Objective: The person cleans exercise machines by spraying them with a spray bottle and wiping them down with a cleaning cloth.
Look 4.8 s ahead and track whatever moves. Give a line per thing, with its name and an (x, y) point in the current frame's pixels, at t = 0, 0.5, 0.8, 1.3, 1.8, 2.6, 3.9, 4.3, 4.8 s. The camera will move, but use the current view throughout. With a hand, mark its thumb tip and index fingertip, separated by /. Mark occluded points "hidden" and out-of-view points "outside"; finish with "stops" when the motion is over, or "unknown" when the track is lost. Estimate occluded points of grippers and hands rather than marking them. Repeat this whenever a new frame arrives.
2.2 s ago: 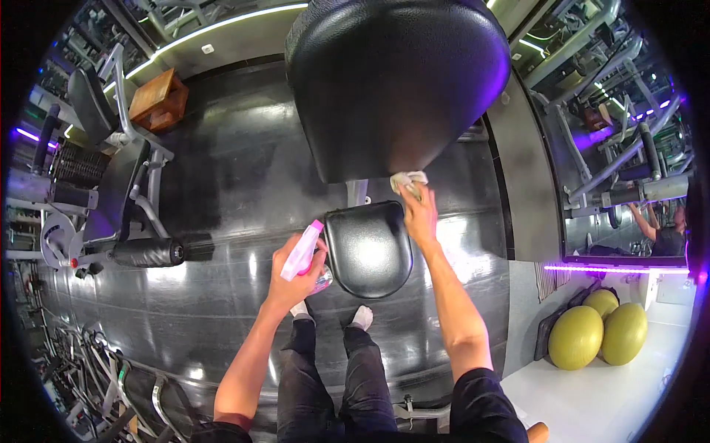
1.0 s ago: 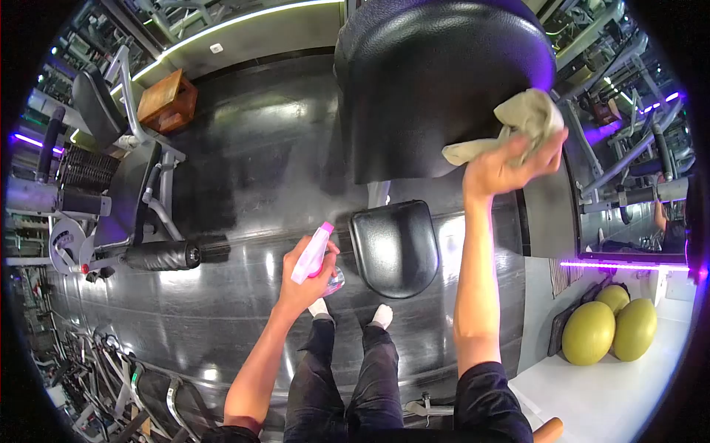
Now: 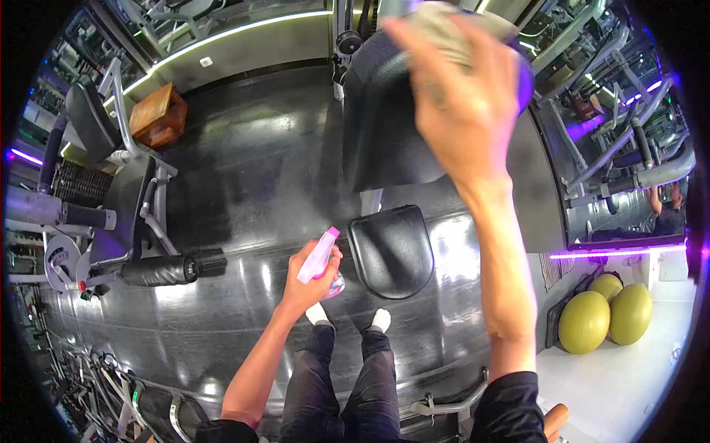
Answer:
clear spray bottle with pink nozzle: (323, 267) (292, 295) (298, 271) (285, 205) (278, 163) (267, 86) hidden hidden hidden
beige cleaning cloth: (449, 33) (461, 0) (459, 6) (408, 24) (453, 19) (461, 25) hidden hidden hidden
left hand: (336, 260)/(336, 251) (310, 288)/(308, 283) (318, 268)/(318, 259) (314, 204)/(316, 186) (309, 161)/(314, 145) (293, 81)/(298, 70) unknown
right hand: (415, 62)/(386, 29) (452, 6)/outside (450, 23)/outside (422, 50)/(395, 26) (455, 58)/(437, 7) (451, 49)/(437, 6) unknown

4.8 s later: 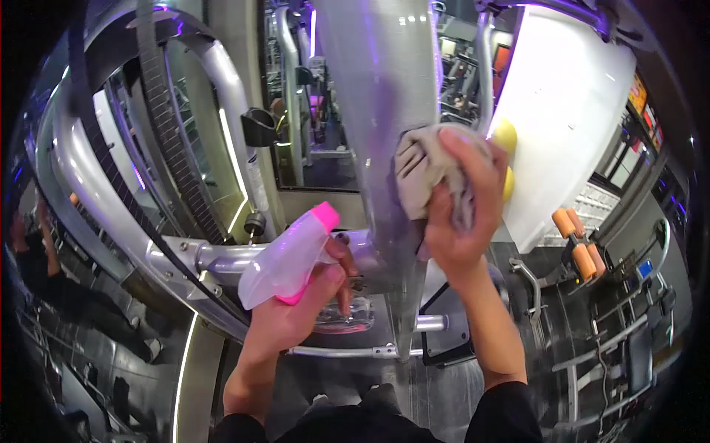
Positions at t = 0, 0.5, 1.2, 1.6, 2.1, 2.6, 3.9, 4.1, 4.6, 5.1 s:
clear spray bottle with pink nozzle: (306, 277) (310, 271) (290, 233) (294, 218) (286, 271) (291, 282) (300, 298) (311, 314) (292, 334) (277, 351)
beige cleaning cloth: (436, 173) (434, 194) (440, 195) (423, 131) (393, 190) (385, 96) (412, 226) (409, 266) (386, 284) (327, 272)
left hand: (340, 272)/(342, 249) (345, 256)/(346, 234) (332, 204)/(336, 190) (332, 178)/(336, 174) (308, 249)/(314, 235) (319, 264)/(324, 245) (333, 287)/(337, 264) (339, 306)/(342, 290) (314, 324)/(314, 312) (295, 340)/(294, 332)
right hand: (431, 181)/(446, 139) (402, 216)/(447, 159) (412, 211)/(459, 161) (401, 147)/(419, 86) (398, 195)/(370, 176) (388, 133)/(348, 110) (393, 244)/(397, 209) (394, 275)/(389, 254) (380, 297)/(371, 271) (335, 299)/(310, 273)

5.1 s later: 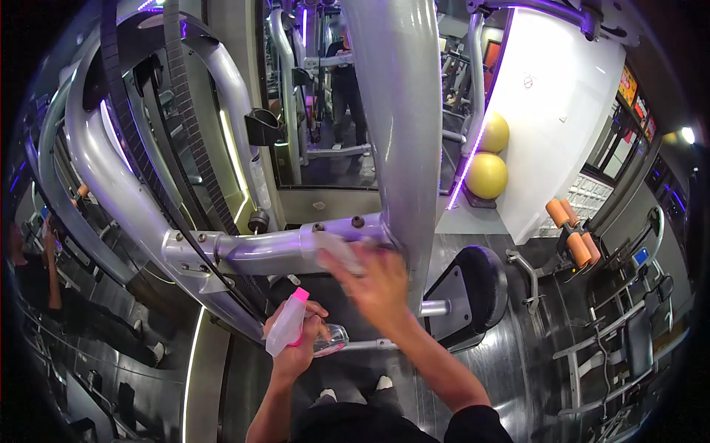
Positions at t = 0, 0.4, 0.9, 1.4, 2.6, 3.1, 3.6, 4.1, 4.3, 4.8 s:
clear spray bottle with pink nozzle: (300, 329) (306, 331) (254, 335) (276, 340) (389, 343) (407, 357) (454, 363) (485, 355) (505, 350) (572, 345)
beige cleaning cloth: (344, 253) (402, 300) (264, 255) (343, 285) (424, 322) (503, 308) (478, 334) (478, 338) (507, 351) (553, 370)
left hand: (316, 318)/(315, 310) (322, 321)/(324, 317) (262, 321)/(264, 314) (288, 326)/(287, 321) (401, 341)/(402, 338) (419, 358)/(420, 355) (464, 366)/(466, 363) (492, 356)/(493, 352) (511, 352)/(513, 348) (576, 349)/(576, 346)
right hand: (351, 278)/(329, 254) (397, 312)/(399, 296) (259, 267)/(247, 252) (339, 305)/(332, 294) (417, 328)/(424, 315) (492, 315)/(504, 305) (474, 338)/(477, 334) (478, 340)/(480, 333) (515, 348)/(511, 344) (561, 380)/(556, 371)

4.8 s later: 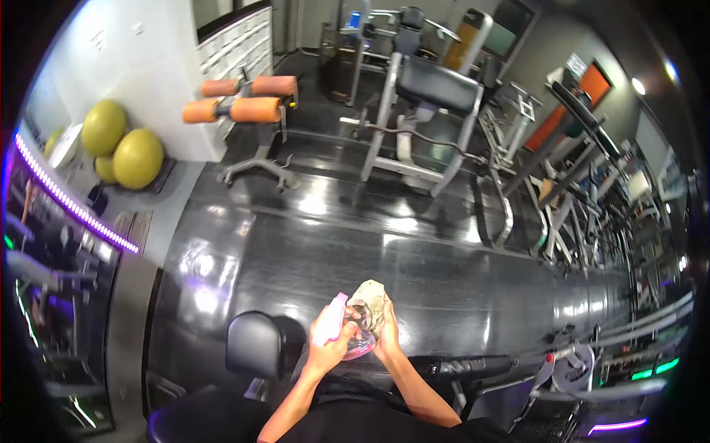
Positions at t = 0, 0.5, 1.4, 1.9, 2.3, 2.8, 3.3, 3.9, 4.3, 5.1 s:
clear spray bottle with pink nozzle: (341, 328) (440, 303) (522, 410) (506, 430) (504, 435) outside outside outside outside outside
beige cleaning cloth: (368, 302) (443, 298) hidden outside outside outside outside outside outside outside
left hand: (355, 323)/(351, 312) (449, 324)/(458, 302) (510, 425)/(531, 424) (492, 442)/outside outside outside outside outside outside outside
right hand: (391, 301)/(373, 294) (452, 317)/(438, 299) unknown

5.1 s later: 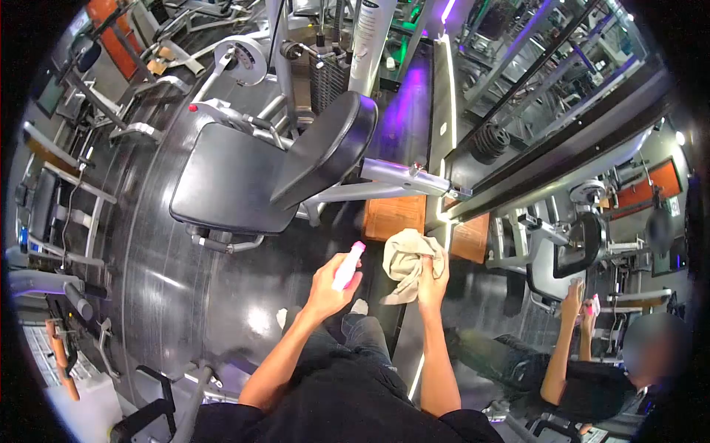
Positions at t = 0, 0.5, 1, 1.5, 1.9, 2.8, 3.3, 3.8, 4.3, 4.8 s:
clear spray bottle with pink nozzle: (346, 274) (396, 219) (410, 207) (389, 240) (381, 244) (381, 255) (375, 256) (372, 254) (368, 254) (371, 261)
beige cleaning cloth: (409, 261) (439, 217) (453, 201) (433, 180) (429, 190) (419, 164) (413, 167) (416, 168) (381, 166) (393, 191)
left hand: (357, 275)/(356, 262) (405, 220)/(401, 211) (413, 209)/(413, 204) (397, 238)/(397, 233) (388, 243)/(389, 235) (389, 253)/(389, 246) (383, 254)/(382, 248) (384, 251)/(381, 243) (378, 252)/(375, 243) (381, 257)/(378, 250)
right hand: (425, 256)/(429, 244) (449, 218)/(454, 211) (458, 203)/(467, 193) (422, 198)/(420, 181) (422, 170)/(424, 166) (425, 167)/(422, 157) (415, 143)/(406, 149) (397, 187)/(396, 175) (369, 174)/(362, 154) (421, 207)/(411, 198)

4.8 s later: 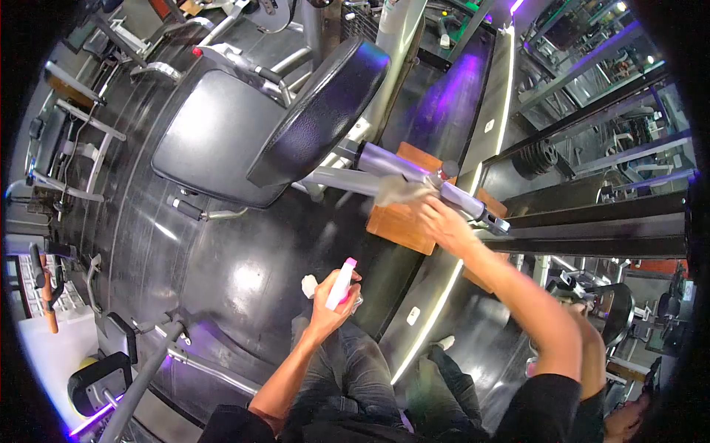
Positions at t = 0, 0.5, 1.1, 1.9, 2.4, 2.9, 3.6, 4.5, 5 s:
clear spray bottle with pink nozzle: (342, 289) (344, 290) (323, 293) (348, 293) (353, 289) (349, 286) (348, 288) (322, 281) (331, 289)
beige cleaning cloth: (404, 194) (430, 199) (461, 214) (489, 241) (457, 258) (486, 235) (493, 205) (481, 215) (418, 224)
left hand: (357, 287)/(356, 277) (359, 287)/(356, 279) (336, 290)/(332, 280) (361, 293)/(359, 282) (367, 288)/(364, 278) (363, 284)/(361, 274) (361, 289)/(360, 277) (337, 279)/(334, 271) (345, 292)/(345, 278)
right hand: (436, 226)/(425, 210) (420, 221)/(399, 203) (462, 238)/(455, 226) (490, 253)/(504, 225) (455, 258)/(468, 243) (509, 234)/(503, 222) (493, 215)/(495, 192) (467, 236)/(483, 207) (407, 243)/(405, 220)

